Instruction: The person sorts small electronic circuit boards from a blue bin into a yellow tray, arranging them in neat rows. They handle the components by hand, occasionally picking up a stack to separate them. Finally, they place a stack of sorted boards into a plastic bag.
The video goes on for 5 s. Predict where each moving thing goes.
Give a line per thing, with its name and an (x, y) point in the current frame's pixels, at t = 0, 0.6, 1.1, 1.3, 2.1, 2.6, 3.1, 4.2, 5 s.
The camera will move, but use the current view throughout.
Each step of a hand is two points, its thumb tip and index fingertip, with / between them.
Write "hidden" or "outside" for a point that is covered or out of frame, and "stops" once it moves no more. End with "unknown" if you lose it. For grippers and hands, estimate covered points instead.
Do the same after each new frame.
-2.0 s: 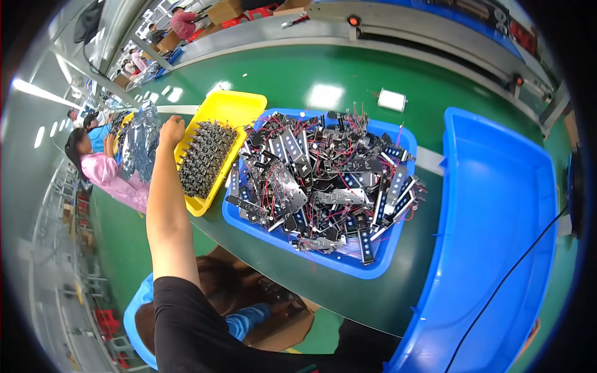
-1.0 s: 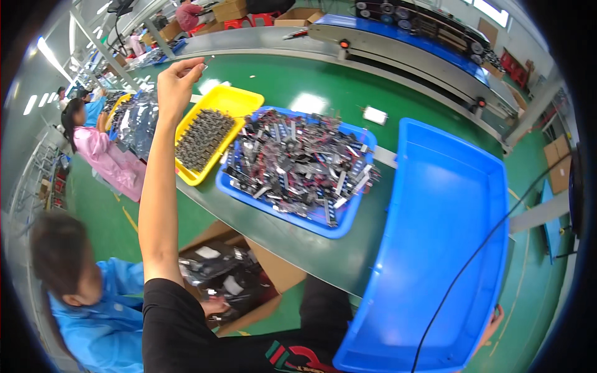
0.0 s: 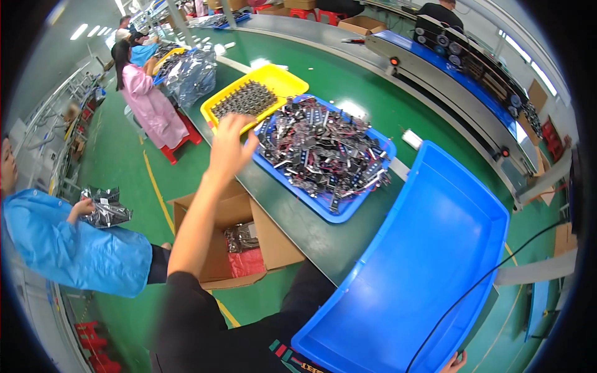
large blue plastic bin: (420, 270) (428, 251) (435, 253) (433, 252) (426, 266) (426, 269) (427, 266) (421, 275) (421, 275)
panel of black circuit boards: (244, 103) (248, 101) (246, 95) (247, 97) (244, 91) (243, 87) (231, 76) (410, 289) (405, 289)
left hand: (255, 140)/(254, 122) (246, 128)/(236, 96) (239, 116)/(233, 88) (239, 118)/(235, 88) (238, 107)/(239, 82) (230, 100)/(234, 78) (217, 93)/(223, 66) (402, 312)/(405, 284) (400, 313)/(408, 285)
right hand: (457, 351)/(461, 353) (461, 338)/(464, 339) (461, 335)/(465, 335) (460, 342)/(464, 342) (462, 355)/(466, 354) (464, 358)/(469, 355) (459, 356)/(464, 353) (452, 357)/(464, 354) (414, 341)/(432, 318)

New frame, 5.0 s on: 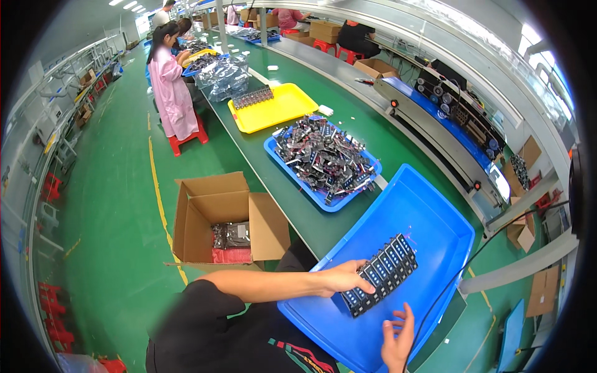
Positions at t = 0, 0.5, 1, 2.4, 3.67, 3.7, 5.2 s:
panel of black circuit boards: (378, 275) (382, 274) (385, 275) (414, 269) stops
left hand: (374, 290)/(380, 272) (374, 289)/(383, 269) (359, 285)/(367, 260) (378, 284)/(380, 274) (363, 295)/(375, 269) (362, 295)/(374, 269) (376, 283)/(380, 263)
right hand: (386, 325)/(402, 307) (419, 282)/(400, 270) (398, 288)/(397, 288) (403, 277)/(398, 276) (387, 279)/(392, 267) (385, 281)/(392, 266) (383, 283)/(389, 276)

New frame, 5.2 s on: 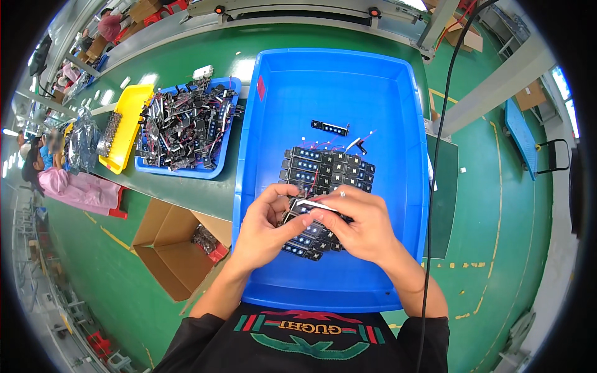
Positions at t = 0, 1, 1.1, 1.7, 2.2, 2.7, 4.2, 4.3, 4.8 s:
panel of black circuit boards: (326, 186) (326, 186) (326, 186) (326, 186) (326, 186) (317, 200) (306, 202) stops
strip of black circuit boards: (306, 227) (306, 208) (309, 209) (322, 210) (349, 229) (355, 256) stops
left hand: (311, 220)/(300, 191) (305, 228)/(294, 184) (302, 227)/(291, 181) (300, 229)/(294, 183) (304, 280)/(316, 252) (301, 227)/(279, 186) (293, 208)/(290, 193) (294, 207)/(290, 193) (290, 208)/(289, 203)
right hand: (316, 217)/(318, 202) (316, 222)/(314, 204) (315, 222)/(314, 202) (316, 220)/(325, 201) (364, 258)/(346, 243) (337, 181)/(331, 156) (304, 207)/(304, 196) stops

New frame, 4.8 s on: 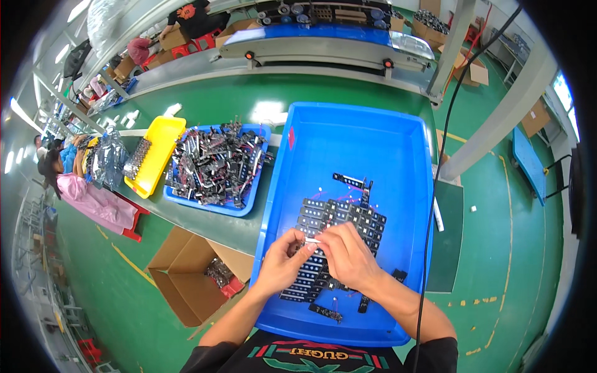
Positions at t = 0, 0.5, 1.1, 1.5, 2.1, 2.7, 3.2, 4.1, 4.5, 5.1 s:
strip of black circuit boards: (306, 270) (311, 269) (311, 270) (313, 258) (318, 237) (326, 234) (321, 231) (321, 236) (332, 231) (386, 203)
left hand: (312, 247)/(311, 243) (318, 262)/(312, 226) (309, 271)/(305, 230) (302, 271)/(294, 240) (294, 249)/(279, 223) (302, 245)/(290, 222) (304, 240)/(286, 222) (315, 239)/(302, 227) (315, 244)/(306, 214) (365, 213)/(363, 185)
right hand: (322, 245)/(322, 238) (343, 223)/(347, 215) (327, 251)/(332, 240) (336, 235)/(334, 237) (343, 226)/(349, 225) (341, 228)/(346, 218) (332, 234)/(338, 225) (327, 243)/(339, 228) (323, 246)/(337, 217) (373, 208)/(391, 196)

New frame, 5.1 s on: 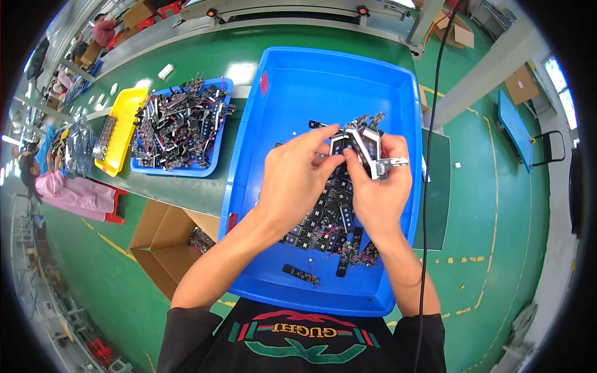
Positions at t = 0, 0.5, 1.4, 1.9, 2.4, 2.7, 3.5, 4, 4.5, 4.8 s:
large blue plastic bin: (326, 177) (326, 177) (326, 177) (326, 177) (326, 177) (326, 177) (326, 177) (318, 190) stops
panel of black circuit boards: (317, 210) (317, 210) (314, 200) (301, 207) (300, 209) (300, 213) (299, 216) (295, 213) stops
strip of black circuit boards: (362, 146) (365, 120) (332, 120) stops
white marker with blue band: (424, 168) (424, 168) (424, 168) (424, 168) (424, 168) (424, 168) (424, 168) (424, 168) (476, 163) (559, 144)
left hand: (338, 160)/(333, 128) (300, 122)/(299, 106) (303, 206)/(273, 160) (290, 209)/(257, 168) (291, 214)/(259, 171) (294, 222)/(261, 177) (285, 224)/(259, 182) (226, 253)/(216, 232) (227, 241)/(221, 228) (230, 241)/(220, 225)
right hand: (347, 153)/(367, 139) (357, 125)/(365, 106) (356, 242)/(352, 219) (327, 210)/(320, 178) (351, 185)/(341, 157) (348, 178)/(333, 159) (371, 203)/(366, 185) (415, 189)/(422, 178) (462, 178)/(463, 176) (530, 164)/(526, 153)

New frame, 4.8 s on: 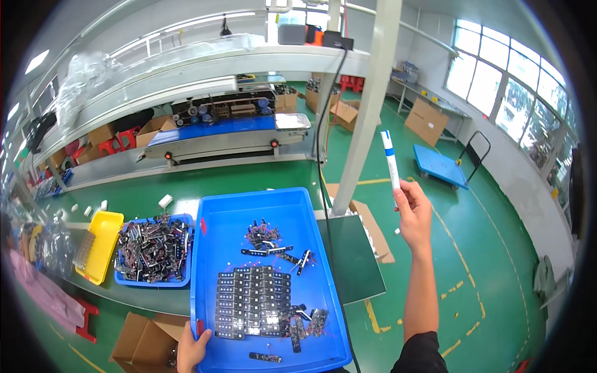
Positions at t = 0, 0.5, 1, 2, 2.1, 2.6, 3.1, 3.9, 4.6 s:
large blue plastic bin: (266, 283) (230, 289) (230, 289) (261, 284) (261, 284) (265, 284) (260, 286) (285, 317) (292, 271)
white marker with blue band: (392, 163) (231, 290) (211, 280) (77, 91) hidden hidden hidden hidden hidden
left hand: (207, 333)/(197, 323) (232, 297)/(221, 271) (199, 292)/(192, 273) (77, 93)/(78, 93) (77, 88)/(79, 85) (75, 135)/(76, 124) outside/(190, 369) (183, 324)/(163, 294) (206, 238)/(207, 223)
right hand: (394, 191)/(390, 186) (291, 284)/(285, 270) (285, 290)/(278, 259) (338, 310)/(335, 305) (335, 311)/(335, 305) (329, 247)/(335, 238) (312, 231)/(307, 225) (385, 297)/(391, 291) (349, 323)/(352, 318)

